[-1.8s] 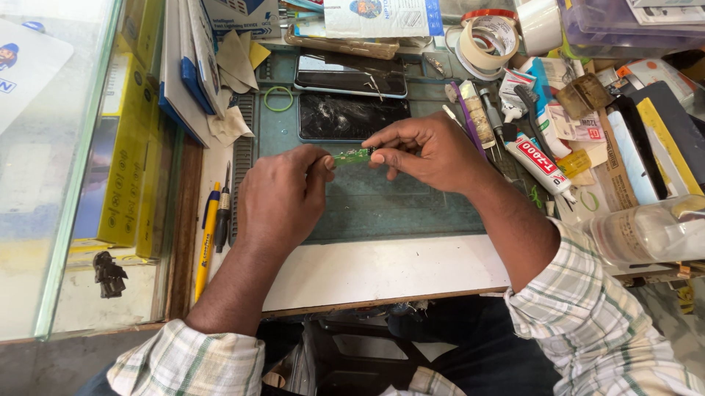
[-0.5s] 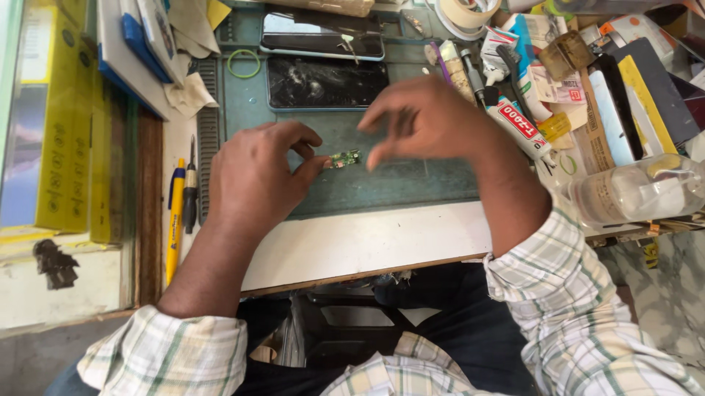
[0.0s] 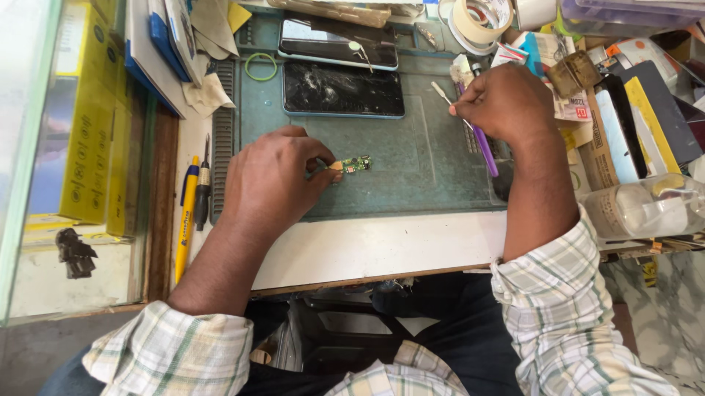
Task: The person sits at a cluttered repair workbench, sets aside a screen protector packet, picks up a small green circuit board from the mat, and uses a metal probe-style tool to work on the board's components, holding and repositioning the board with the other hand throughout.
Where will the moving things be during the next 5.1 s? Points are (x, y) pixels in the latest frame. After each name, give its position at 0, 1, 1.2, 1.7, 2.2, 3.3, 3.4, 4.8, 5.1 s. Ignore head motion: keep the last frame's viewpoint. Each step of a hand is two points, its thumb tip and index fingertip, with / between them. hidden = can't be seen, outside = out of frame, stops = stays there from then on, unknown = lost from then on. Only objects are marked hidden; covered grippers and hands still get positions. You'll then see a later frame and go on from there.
thin metal probe tool: (460, 114) (400, 109) (413, 126) (420, 134) (421, 114) stops
left hand: (334, 177)/(325, 164) (321, 171)/(319, 158) (319, 172)/(320, 157) (315, 161)/(310, 151) (321, 163)/(311, 153) (371, 241)/(366, 191) (372, 241)/(365, 193) (321, 176)/(323, 164) (322, 178)/(321, 167)
right hand: (456, 112)/(465, 107) (404, 128)/(410, 121) (405, 121)/(414, 112) (382, 139)/(377, 123) (376, 146)/(374, 144) (378, 147)/(376, 140) (377, 146)/(371, 141) (381, 139)/(381, 133) (379, 145)/(380, 140)

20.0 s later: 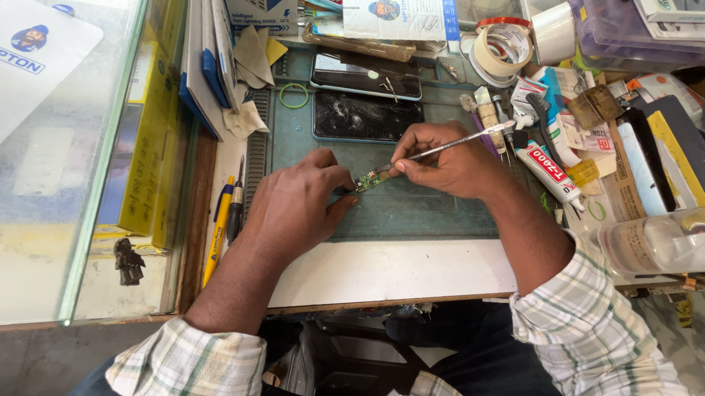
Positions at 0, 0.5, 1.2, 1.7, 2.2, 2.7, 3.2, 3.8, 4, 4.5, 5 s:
thin metal probe tool: (445, 146) (446, 147) (447, 147) (432, 144) (428, 129) (430, 128) (429, 122) stops
right hand: (399, 167)/(399, 163) (400, 169)/(401, 165) (399, 170)/(401, 165) (398, 157)/(397, 151) (388, 149)/(394, 154) stops

